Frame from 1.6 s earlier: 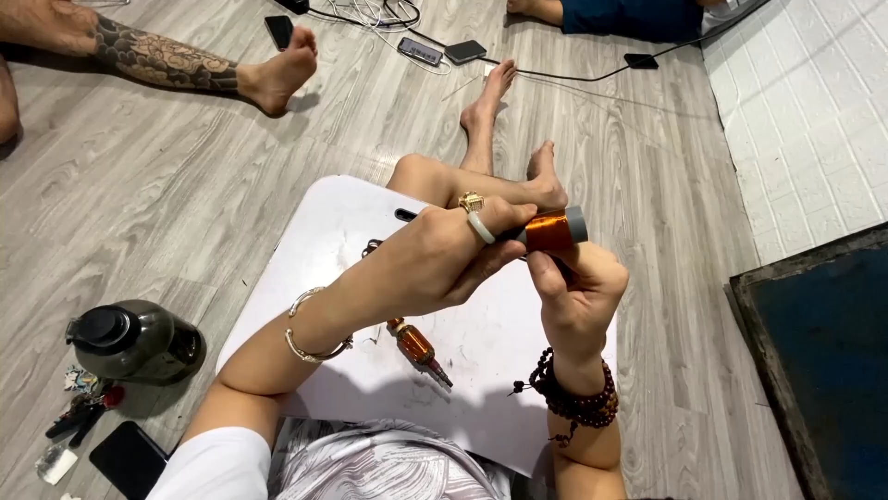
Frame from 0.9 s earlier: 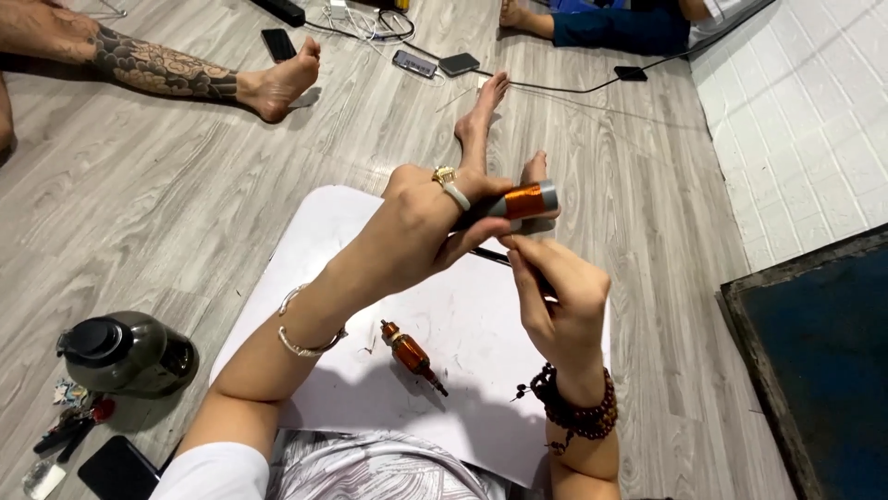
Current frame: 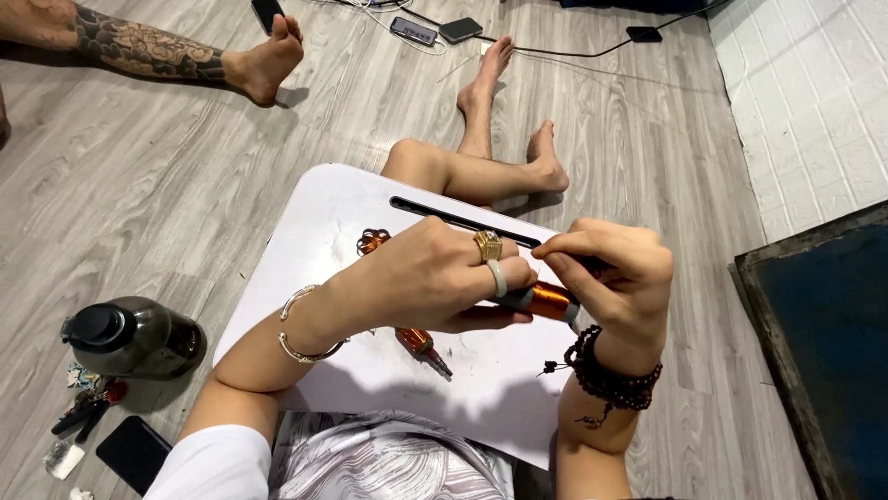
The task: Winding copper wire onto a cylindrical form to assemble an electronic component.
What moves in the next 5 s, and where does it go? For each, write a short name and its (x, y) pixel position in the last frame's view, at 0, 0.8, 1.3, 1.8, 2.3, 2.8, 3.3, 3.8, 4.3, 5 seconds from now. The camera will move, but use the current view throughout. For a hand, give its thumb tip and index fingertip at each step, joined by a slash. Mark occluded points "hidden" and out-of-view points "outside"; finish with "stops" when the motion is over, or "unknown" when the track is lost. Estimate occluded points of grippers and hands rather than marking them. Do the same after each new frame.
gray cylindrical tube wound with copper wire: (538, 299) (522, 255) (503, 241) (510, 246) (519, 258) (516, 262) (514, 281) (502, 288) (489, 291) (480, 295)
left hand: (523, 308)/(510, 281) (509, 278)/(516, 238) (504, 265)/(521, 218) (507, 264)/(507, 230) (508, 283)/(519, 238) (508, 285)/(512, 244) (509, 312)/(517, 257) (498, 323)/(509, 265) (492, 328)/(500, 268) (484, 328)/(491, 271)
right hand: (547, 261)/(542, 254) (498, 244)/(497, 231) (511, 243)/(506, 229) (507, 218)/(515, 219) (505, 203)/(507, 203) (503, 186)/(509, 189) (508, 177)/(510, 179) (514, 172)/(513, 172) (521, 170)/(518, 173) (542, 167)/(540, 167)

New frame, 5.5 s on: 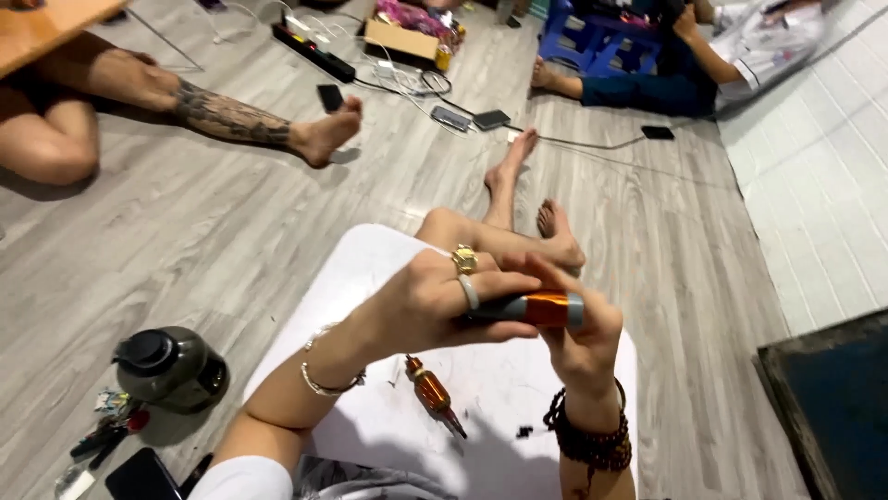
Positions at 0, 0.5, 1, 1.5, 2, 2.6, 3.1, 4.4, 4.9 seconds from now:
gray cylindrical tube wound with copper wire: (531, 307) (530, 336) (539, 316) (542, 315) (532, 304) (535, 301) (545, 311) (557, 314) (560, 319)
left hand: (528, 331)/(532, 287) (526, 361)/(538, 319) (526, 340)/(526, 296) (529, 332)/(549, 289) (524, 327)/(543, 273) (539, 325)/(555, 272) (546, 317)/(549, 272) (547, 313)/(553, 316) (559, 329)/(554, 334)
right hand: (531, 318)/(530, 262) (527, 337)/(507, 296) (546, 330)/(560, 281) (558, 334)/(554, 292) (544, 324)/(549, 284) (546, 321)/(554, 280) (563, 332)/(567, 291) (579, 340)/(572, 300) (585, 343)/(577, 310)

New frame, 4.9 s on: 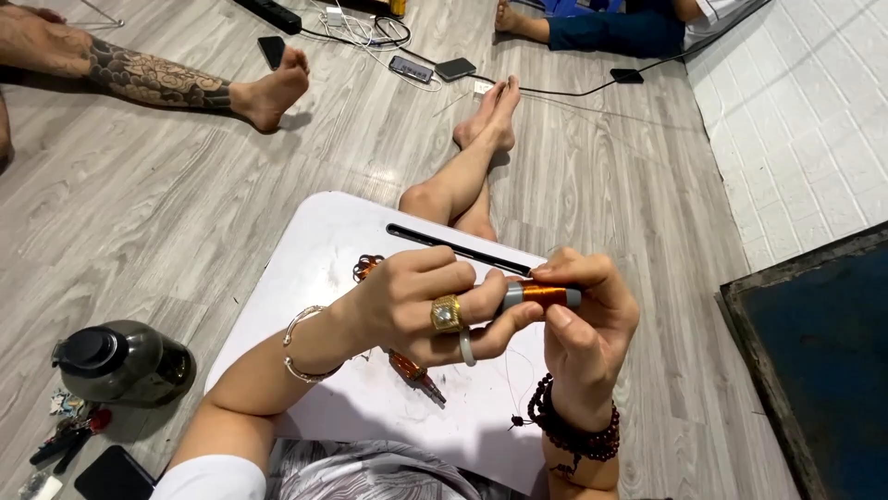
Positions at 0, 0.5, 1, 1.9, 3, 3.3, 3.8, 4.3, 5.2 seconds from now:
gray cylindrical tube wound with copper wire: (530, 293) (528, 295) (531, 301) (525, 298) (528, 300) (531, 303) (530, 309) (528, 299) (570, 304)
left hand: (530, 305)/(524, 310) (530, 310)/(519, 313) (531, 307)/(529, 314) (524, 306)/(522, 315) (526, 312)/(525, 309) (532, 314)/(533, 318) (528, 322)/(533, 326) (530, 309)/(526, 314) (457, 116)/(479, 123)
right hand: (557, 316)/(548, 282) (555, 322)/(543, 280) (564, 315)/(550, 293) (559, 306)/(542, 285) (551, 331)/(549, 280) (557, 334)/(551, 286) (553, 336)/(553, 287) (554, 322)/(550, 284) (625, 261)/(609, 241)

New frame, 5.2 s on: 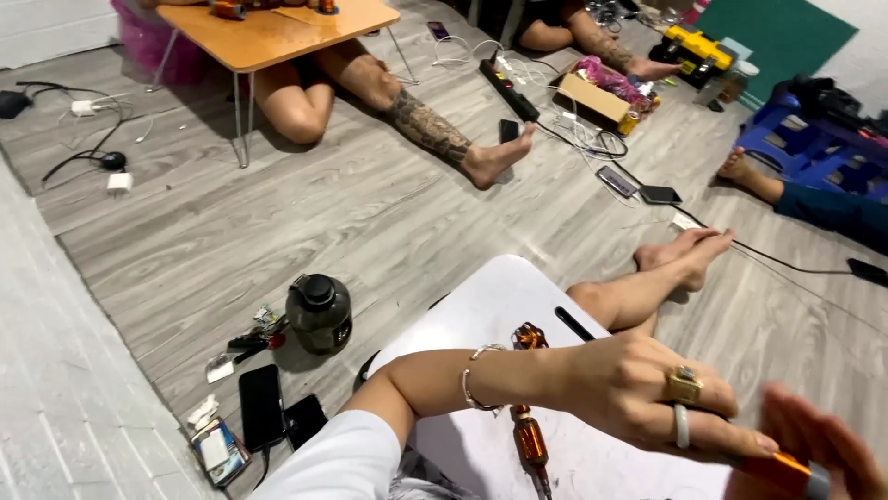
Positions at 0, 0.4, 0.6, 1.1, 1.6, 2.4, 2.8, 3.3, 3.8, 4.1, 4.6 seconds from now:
gray cylindrical tube wound with copper wire: (770, 468) (753, 445) (750, 431) (741, 376) (737, 358) (713, 344) (703, 368) (699, 422) (706, 455) (729, 427) (730, 405)
left hand: (720, 238)/(721, 249) (731, 448)/(769, 418) (759, 435)/(768, 404) (737, 398)/(779, 358) (710, 376)/(789, 343) (708, 368)/(739, 333) (688, 375)/(664, 368) (686, 433)/(674, 403) (687, 468)/(700, 432) (708, 437)/(737, 401) (713, 420)/(755, 390)
right hand: (845, 462)/(829, 429) (730, 434)/(726, 397) (704, 428)/(709, 409) (694, 398)/(704, 395) (712, 394)/(714, 383) (685, 409)/(689, 393) (695, 415)/(700, 402) (738, 418)/(719, 415) (741, 416)/(731, 418) (715, 409)/(713, 400) (698, 406)/(684, 407)

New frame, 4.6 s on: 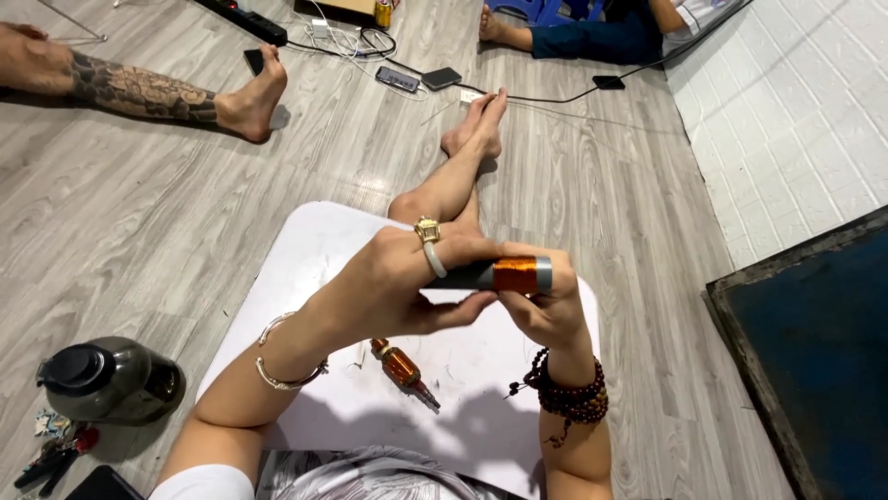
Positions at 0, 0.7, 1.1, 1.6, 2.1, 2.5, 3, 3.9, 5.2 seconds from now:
gray cylindrical tube wound with copper wire: (497, 274) (479, 235) (485, 238) (486, 240) (483, 238) (484, 232) (486, 242) (516, 322) (479, 307)
left hand: (492, 292)/(507, 251) (468, 258)/(514, 202) (477, 253)/(520, 206) (494, 249)/(519, 209) (469, 259)/(498, 218) (477, 254)/(503, 215) (476, 258)/(465, 243) (497, 339)/(512, 302) (478, 331)/(446, 290)
right hand: (489, 280)/(481, 286) (488, 276)/(476, 262) (486, 279)/(478, 270) (485, 280)/(480, 273) (484, 281)/(477, 270) (489, 281)/(484, 273) (508, 272)/(488, 277) (516, 306)/(513, 305) (531, 273)/(530, 204)

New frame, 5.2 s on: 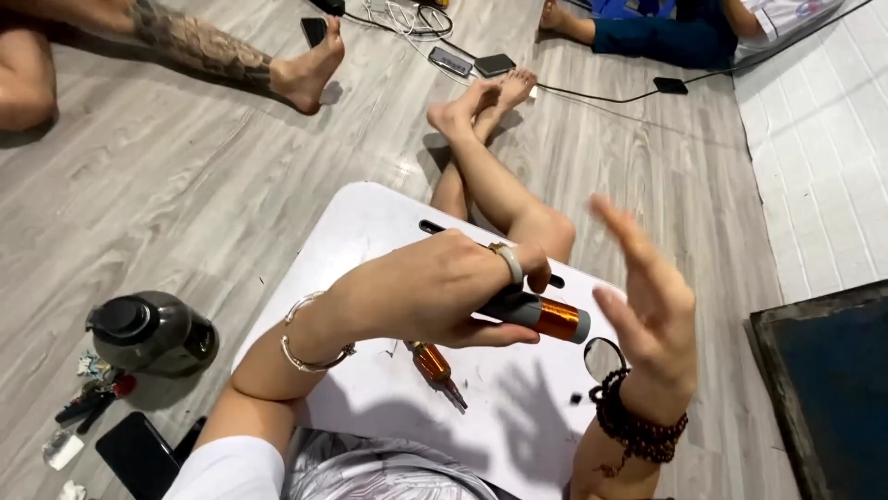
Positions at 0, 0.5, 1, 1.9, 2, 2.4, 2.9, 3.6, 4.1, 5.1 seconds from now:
gray cylindrical tube wound with copper wire: (540, 314) (535, 328) (527, 295) (548, 302) (549, 284) (543, 243) (542, 227) (534, 240) (554, 306) (557, 346)
left hand: (536, 339)/(508, 293) (520, 343)/(519, 300) (516, 312)/(498, 278) (544, 329)/(547, 290) (548, 312)/(542, 274) (533, 266)/(534, 230) (533, 262)/(532, 214) (518, 260)/(520, 223) (535, 319)/(541, 292) (545, 360)/(551, 332)
right hand: (593, 283)/(599, 212) (594, 381)/(556, 290) (563, 324)/(543, 278) (525, 246)/(524, 240) (518, 257)/(519, 249) (528, 253)/(523, 269) (525, 258)/(509, 258) (545, 284)/(533, 284) (584, 281)/(569, 289) (550, 286)/(545, 278)

